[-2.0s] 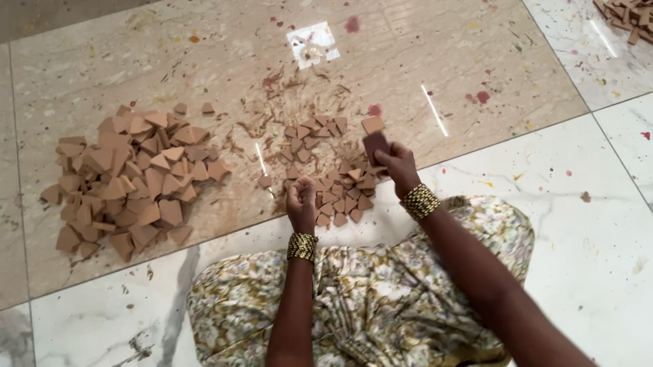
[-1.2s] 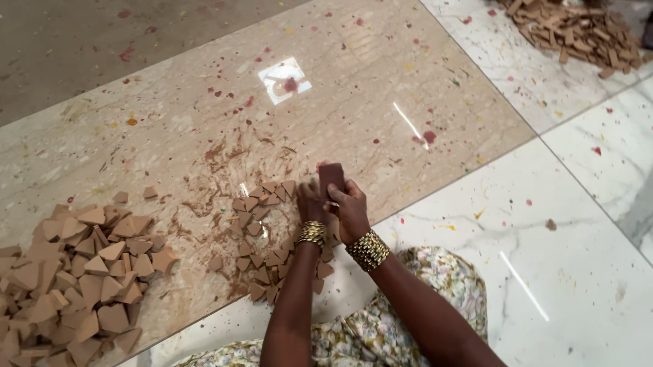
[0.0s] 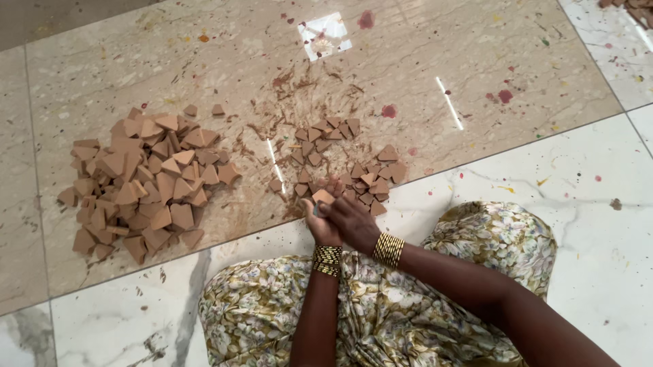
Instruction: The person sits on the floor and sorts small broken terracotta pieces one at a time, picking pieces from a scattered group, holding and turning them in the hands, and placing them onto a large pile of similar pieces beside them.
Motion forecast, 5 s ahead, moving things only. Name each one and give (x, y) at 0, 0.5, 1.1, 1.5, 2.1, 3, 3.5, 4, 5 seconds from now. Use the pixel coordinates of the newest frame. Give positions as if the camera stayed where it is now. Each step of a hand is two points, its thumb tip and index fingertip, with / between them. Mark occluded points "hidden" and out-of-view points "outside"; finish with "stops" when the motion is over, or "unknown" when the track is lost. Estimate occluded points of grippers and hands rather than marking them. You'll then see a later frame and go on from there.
dark brown sanding pad: (323, 211) (325, 206) (323, 190) (332, 189) (333, 175) (324, 180) (322, 207) (340, 185) (343, 172)
four-sided terracotta piece: (322, 198) (321, 202) (325, 203) (315, 198) (326, 191) (320, 195) (316, 195) (329, 191) (337, 193)
left hand: (299, 198)/(328, 177) (297, 197)/(319, 175) (303, 192)/(323, 174) (293, 186)/(307, 175) (299, 180)/(314, 166) (283, 185)/(316, 155) (270, 188)/(308, 154) (287, 188)/(312, 147) (349, 183)/(330, 166)
right hand: (332, 215)/(321, 201) (333, 220)/(320, 202) (325, 205)/(320, 189) (347, 193)/(330, 186) (333, 190)/(327, 177) (324, 200)/(320, 188) (323, 212)/(313, 202) (333, 190)/(330, 190) (342, 178)/(339, 173)

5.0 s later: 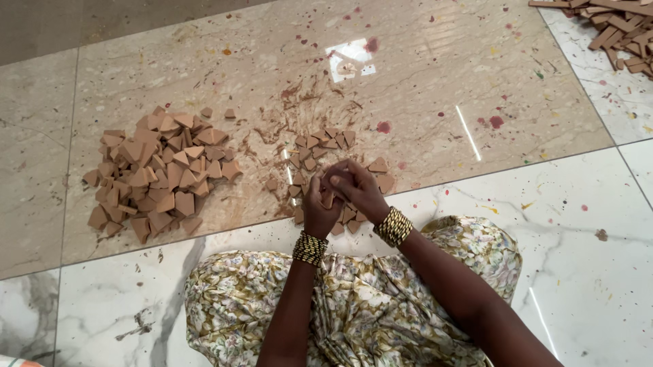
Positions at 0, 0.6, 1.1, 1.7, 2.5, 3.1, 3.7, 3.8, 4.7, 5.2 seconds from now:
dark brown sanding pad: (335, 178) (330, 191) (342, 174) (333, 177) (322, 191) (335, 179) (333, 178) (324, 195) (328, 186) (332, 182)
four-sided terracotta piece: (328, 198) (327, 193) (326, 190) (323, 196) (318, 196) (314, 196) (317, 194) (315, 191) (320, 197) (322, 200)
left hand: (342, 191)/(326, 173) (339, 190)/(320, 166) (343, 188)/(311, 160) (305, 185)/(318, 176) (291, 183)/(323, 166) (289, 186)/(308, 179) (290, 187)/(312, 178) (290, 188)/(313, 178) (294, 186)/(318, 169) (288, 182)/(328, 162)
right hand: (333, 184)/(332, 179) (330, 188)/(331, 181) (340, 179)/(342, 170) (331, 189)/(328, 176) (317, 202)/(315, 190) (333, 187)/(335, 175) (331, 190)/(334, 182) (329, 196)/(328, 184) (328, 194)/(334, 185) (324, 191)/(333, 187)

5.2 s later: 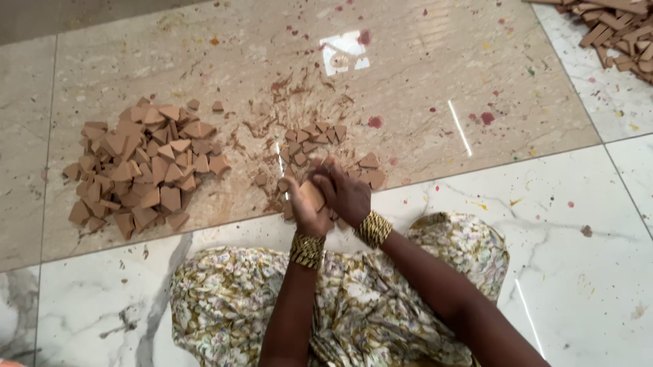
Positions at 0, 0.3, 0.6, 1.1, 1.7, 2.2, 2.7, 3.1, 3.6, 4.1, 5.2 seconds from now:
dark brown sanding pad: (322, 177) (321, 173) (326, 167) (327, 172) (323, 176) (332, 178) (244, 152) (279, 167) (351, 176) (358, 150) (359, 161)
four-sided terracotta piece: (312, 196) (314, 196) (322, 195) (319, 190) (313, 190) (320, 195) (216, 166) (171, 159) stops
left hand: (277, 177)/(318, 156) (287, 173)/(325, 159) (296, 180)/(328, 173) (297, 180)/(318, 176) (298, 184)/(305, 182) (309, 179)/(318, 183) (206, 187)/(215, 174) (248, 184)/(257, 176) (314, 184)/(309, 178) (337, 181)/(327, 167) (307, 188)/(315, 189)
right hand: (315, 186)/(323, 182) (313, 187)/(318, 180) (321, 171)/(331, 171) (327, 170)/(330, 175) (322, 180)/(332, 181) (327, 189)/(331, 175) (243, 142)/(237, 137) (275, 157)/(271, 153) (350, 172)/(347, 172) (359, 150)/(357, 149) (359, 157)/(352, 154)

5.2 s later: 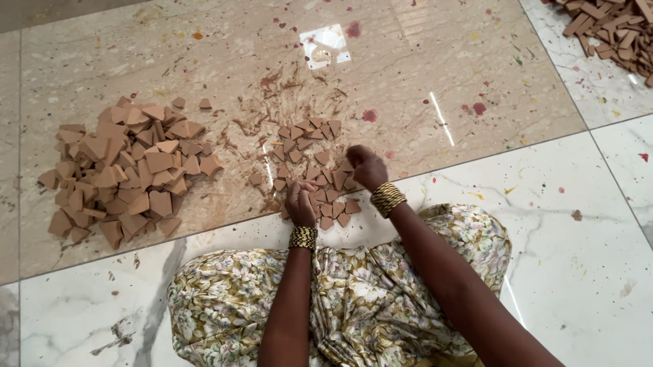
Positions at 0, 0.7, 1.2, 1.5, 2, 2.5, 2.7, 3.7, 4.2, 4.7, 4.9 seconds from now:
dark brown sanding pad: (353, 156) (326, 170) (333, 169) (330, 162) (319, 166) (335, 158) (319, 168) (311, 182) (313, 189) (316, 192) (315, 176)
small tapered terracotta piece: (305, 187) (317, 198) (318, 183) (319, 181) (314, 183) (312, 187) (305, 187) hidden hidden hidden hidden
left hand: (302, 185)/(310, 186) (293, 178)/(320, 170) (294, 171)/(313, 154) (299, 170)/(320, 157) (294, 172)/(315, 159) (276, 175)/(311, 171) (273, 176)/(307, 163) (281, 169)/(306, 151) (281, 166)/(308, 147) (279, 168)/(302, 149) (282, 167)/(308, 148)
right hand: (353, 152)/(346, 149) (323, 174)/(319, 159) (331, 176)/(340, 166) (326, 171)/(333, 163) (320, 176)/(326, 163) (333, 166)/(340, 143) (322, 190)/(315, 162) (314, 195)/(309, 181) stops

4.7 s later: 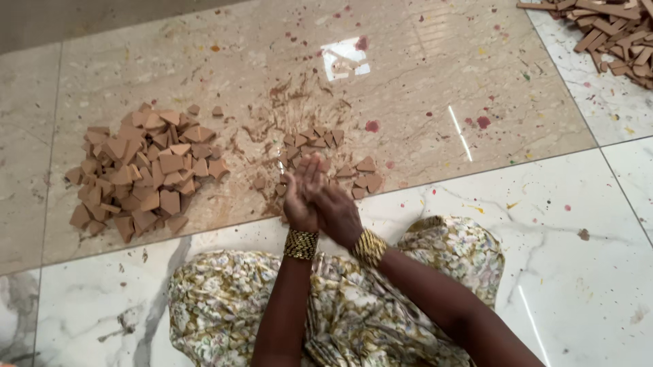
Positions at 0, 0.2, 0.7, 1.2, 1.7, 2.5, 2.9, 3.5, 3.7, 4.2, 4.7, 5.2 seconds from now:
dark brown sanding pad: (316, 198) (316, 183) (325, 180) (318, 193) (319, 189) (332, 183) (336, 179) (331, 174) (333, 167) (317, 186) (315, 190) (332, 170)
small tapered terracotta piece: hidden hidden (312, 194) hidden hidden (321, 187) (322, 192) (324, 198) (325, 194) (315, 203) (316, 199) (317, 194)
left hand: (283, 174)/(307, 156) (286, 173)/(312, 156) (282, 189)/(314, 190) (290, 190)/(315, 188) (282, 187)/(321, 185) (316, 189)/(312, 164) (328, 182)/(311, 156) (310, 176)/(322, 169) (290, 186)/(319, 173) (290, 180)/(318, 163) (284, 183)/(315, 164) (282, 180)/(316, 164)
right hand: (311, 202)/(309, 185) (314, 198)/(314, 187) (323, 181)/(325, 171) (319, 190)/(316, 183) (320, 188)/(319, 181) (325, 182)/(328, 177) (329, 181)/(331, 179) (330, 177)/(332, 170) (336, 172)/(341, 164) (317, 183)/(328, 182) (314, 191)/(325, 173) (334, 168)/(339, 169)

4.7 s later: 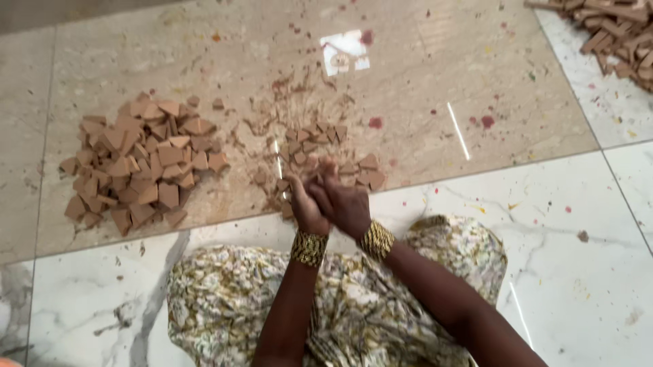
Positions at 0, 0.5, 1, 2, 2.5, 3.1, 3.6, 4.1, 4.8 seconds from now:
dark brown sanding pad: (316, 186) (334, 166) (324, 181) (333, 185) (341, 172) (329, 189) (335, 183) (340, 166) (325, 180)
small tapered terracotta piece: (317, 195) (318, 191) (319, 194) (318, 191) (326, 191) (320, 190) (315, 190) (321, 182) (320, 185)
left hand: (286, 178)/(317, 159) (284, 175)/(317, 159) (290, 195)/(322, 171) (289, 194)/(300, 151) (302, 200)/(296, 151) (299, 203)/(291, 148) (281, 187)/(297, 149) (297, 170)/(318, 162) (294, 175)/(328, 162)
right hand: (315, 187)/(327, 169) (337, 164)/(341, 165) (324, 183)/(326, 173) (335, 185)/(337, 177) (336, 177)/(340, 176) (330, 185)/(337, 185) (333, 183)/(341, 185) (340, 168)/(346, 169) (323, 176)/(331, 169)

